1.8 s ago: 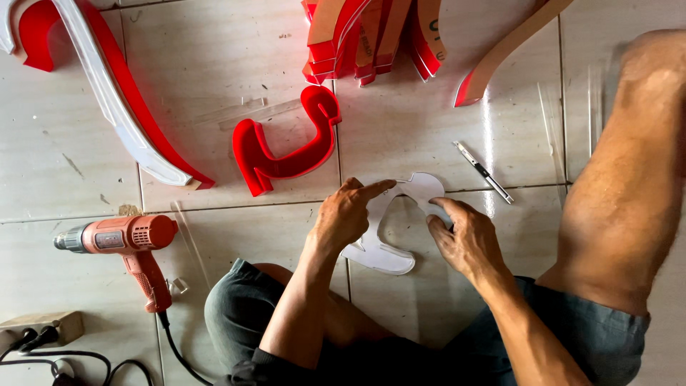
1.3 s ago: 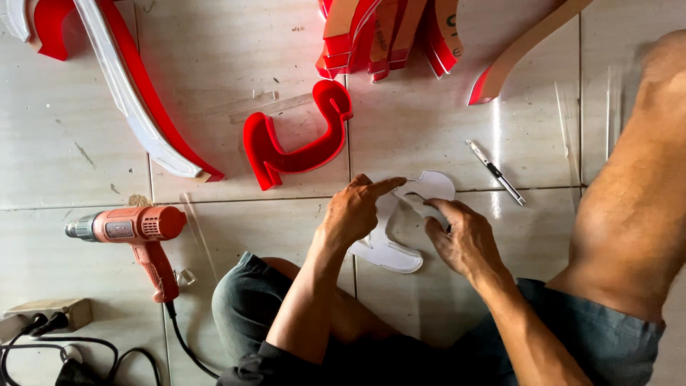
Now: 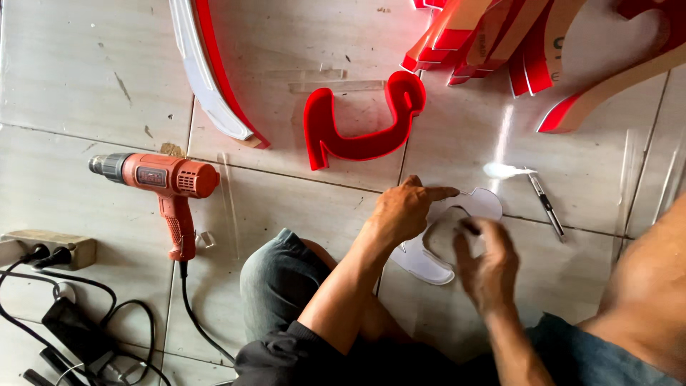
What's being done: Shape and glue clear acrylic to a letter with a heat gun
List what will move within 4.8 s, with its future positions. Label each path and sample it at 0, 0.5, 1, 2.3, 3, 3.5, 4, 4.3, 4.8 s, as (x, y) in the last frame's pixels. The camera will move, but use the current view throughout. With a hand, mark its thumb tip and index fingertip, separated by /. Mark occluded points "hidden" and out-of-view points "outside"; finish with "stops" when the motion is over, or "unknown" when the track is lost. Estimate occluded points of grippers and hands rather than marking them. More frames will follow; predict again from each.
small white glue bottle: (501, 170) (501, 170) (501, 170) (511, 165) (432, 248) (429, 252) (431, 266) (506, 229) (511, 171)
right hand: (457, 230)/(463, 223) (409, 246)/(412, 243) (411, 244)/(410, 250) (501, 173)/(518, 157) (434, 256)/(427, 251) (431, 259)/(425, 265) (439, 273)/(431, 274) (497, 238)/(498, 231) (509, 204)/(528, 188)

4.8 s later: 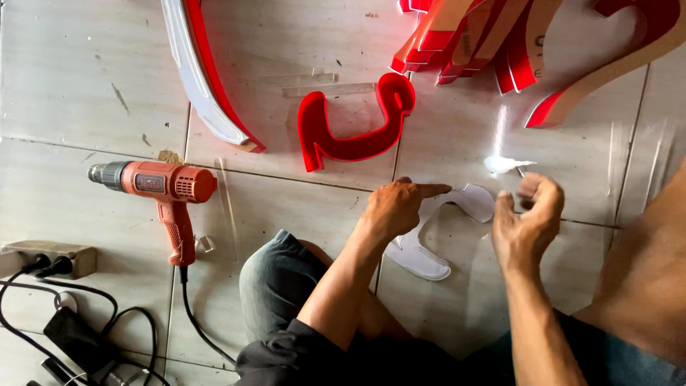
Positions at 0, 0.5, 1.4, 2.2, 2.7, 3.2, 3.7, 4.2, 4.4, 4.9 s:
left hand: (405, 206)/(445, 189) (408, 204)/(447, 188) (413, 207)/(444, 195) (411, 208)/(421, 210) (408, 213)/(430, 183) (401, 223)/(398, 222) (397, 236)/(398, 233) (396, 241)/(398, 233) (398, 238)/(400, 231) (404, 241)/(403, 234)
right hand: (499, 198)/(517, 181) (398, 245)/(407, 239) (404, 244)/(408, 236) (400, 245)/(399, 241) (400, 245)/(402, 243) (401, 248)/(402, 240) (402, 248)/(405, 240) (407, 252)/(407, 239) (409, 251)/(407, 235) (487, 177)/(525, 153)

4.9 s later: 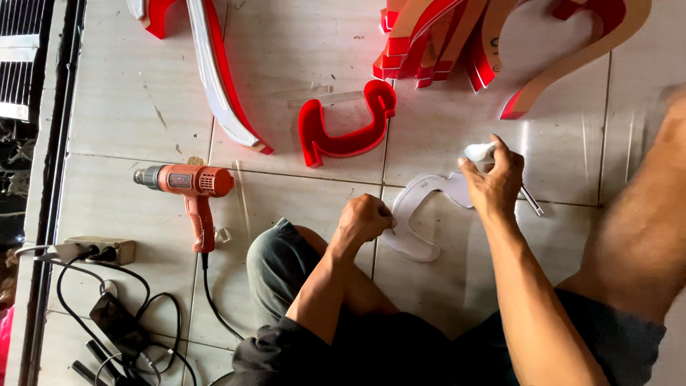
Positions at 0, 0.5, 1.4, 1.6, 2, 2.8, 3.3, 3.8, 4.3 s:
small white glue bottle: (479, 152) (439, 228) (416, 248) (416, 248) (422, 247) (489, 154) stops
left hand: (393, 224)/(393, 220) (396, 223)/(392, 216) (399, 222)/(395, 217) (400, 222)/(394, 217) (400, 221)/(395, 217) (394, 222)/(391, 216) (395, 222)/(391, 215) (394, 222)/(392, 215) (362, 198)/(364, 188)
right hand: (463, 163)/(494, 138) (436, 242)/(441, 227) (415, 259)/(417, 251) (419, 258)/(418, 253) (422, 256)/(424, 250) (484, 164)/(495, 152) (433, 206)/(412, 188) (419, 217)/(398, 194) (420, 255)/(424, 227)

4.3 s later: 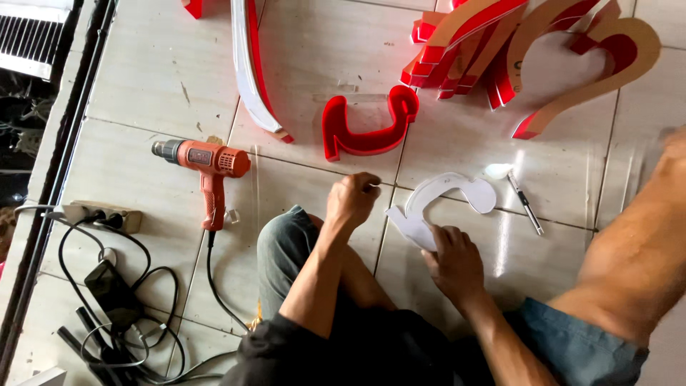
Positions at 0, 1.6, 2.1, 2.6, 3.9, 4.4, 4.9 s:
white curved letter with clear acrylic edging: (419, 199) (435, 244) (435, 244) (435, 244) (430, 249) (433, 251) (427, 241)
clear acrylic strip: hidden hidden hidden (404, 125) (442, 214) (445, 212) (405, 109)
left hand: (377, 191)/(380, 182) (302, 87)/(310, 70) (300, 64)/(305, 56) (378, 154)/(388, 135) (419, 215)/(405, 219) (418, 202)/(403, 202) (378, 105)/(368, 109)

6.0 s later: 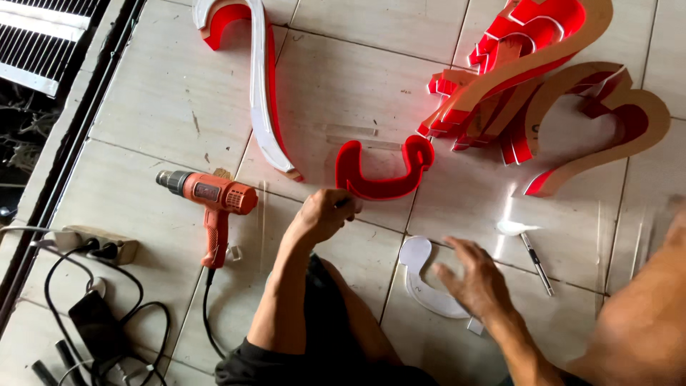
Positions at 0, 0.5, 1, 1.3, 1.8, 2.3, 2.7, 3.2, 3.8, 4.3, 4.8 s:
white curved letter with clear acrylic edging: (434, 299) (462, 301) (477, 318) stops
orange heat gun: (218, 193) (218, 193) (218, 193) (212, 190) (342, 249) (391, 261) (397, 254) (376, 249) (336, 240) (341, 235) (371, 249)
clear acrylic strip: (377, 210) (363, 276) hidden hidden hidden hidden hidden outside stops
left hand: (360, 207)/(358, 212) (344, 233)/(336, 236) (227, 258)/(189, 237) (221, 235)/(211, 230) (332, 301)/(306, 301) (383, 305)/(348, 309) (390, 300)/(358, 306) (368, 295)/(334, 303) (328, 286)/(293, 300) (335, 283)/(302, 296) (362, 297)/(327, 306)
right hand: (439, 266)/(451, 234) (454, 307)/(467, 287) (565, 324)/(589, 299) (608, 363)/(614, 348) (611, 363)/(613, 352) (619, 368)/(622, 361) (617, 368)/(620, 359) (617, 368)/(621, 359) (614, 365)/(619, 356) (615, 365)/(620, 358) (620, 373)/(624, 359)

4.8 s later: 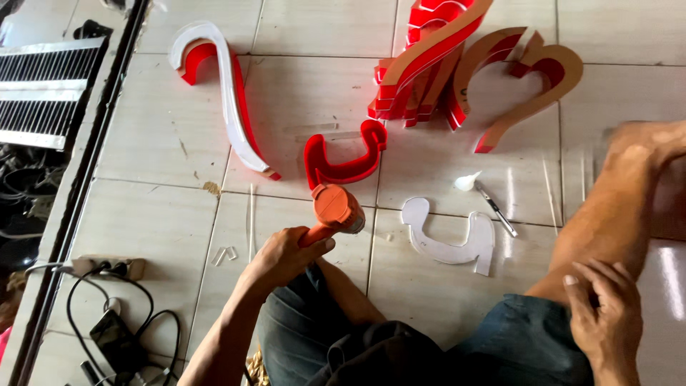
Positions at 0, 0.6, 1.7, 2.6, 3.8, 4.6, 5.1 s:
orange heat gun: (337, 208) (359, 215) (358, 214) (306, 197) (341, 206) (371, 217) (356, 214)
left hand: (330, 243)/(303, 257) (351, 250)/(324, 262) (350, 247)/(324, 260) (305, 227)/(286, 246) (336, 240)/(311, 255) (364, 250)/(336, 262) (349, 246)/(323, 260)

